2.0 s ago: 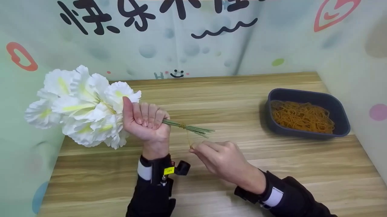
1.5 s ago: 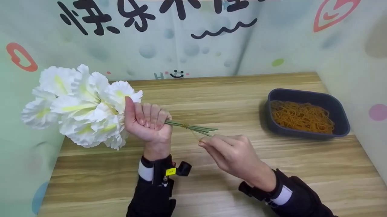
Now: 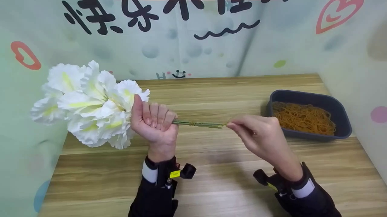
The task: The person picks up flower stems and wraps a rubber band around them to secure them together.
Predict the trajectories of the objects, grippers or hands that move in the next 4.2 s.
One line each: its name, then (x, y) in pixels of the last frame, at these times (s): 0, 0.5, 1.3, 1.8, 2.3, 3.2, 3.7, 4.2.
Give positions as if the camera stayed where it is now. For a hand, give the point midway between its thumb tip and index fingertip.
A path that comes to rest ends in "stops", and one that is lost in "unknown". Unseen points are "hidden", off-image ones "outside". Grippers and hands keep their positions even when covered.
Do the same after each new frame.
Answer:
bunch of white flowers: (110, 110) (113, 109) (117, 108) (122, 106) (138, 103) (135, 106) stops
orange rubber band: (207, 125) (208, 126) (208, 127) (208, 131) (213, 139) (213, 134) stops
left hand: (140, 106) (143, 105) (144, 104) (148, 104) (165, 105) stops
right hand: (228, 120) (229, 119) (228, 124) (220, 126) (212, 129) (219, 118) (207, 120) (205, 122)

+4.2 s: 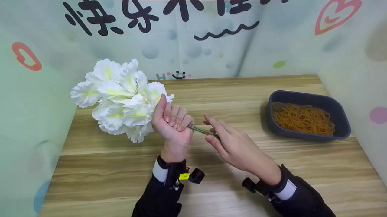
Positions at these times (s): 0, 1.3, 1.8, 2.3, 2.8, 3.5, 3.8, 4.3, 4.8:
bunch of white flowers: (133, 106) (137, 103) (138, 101) (145, 88) (173, 68) (204, 78) (212, 85) (214, 95) (212, 107)
left hand: (163, 103) (167, 103) (168, 100) (183, 92) (199, 97) (211, 107) (215, 111) (214, 119) (213, 128)
right hand: (204, 122) (207, 134) (208, 133) (210, 132) (221, 129) (214, 144) (214, 148) (217, 152) (217, 159)

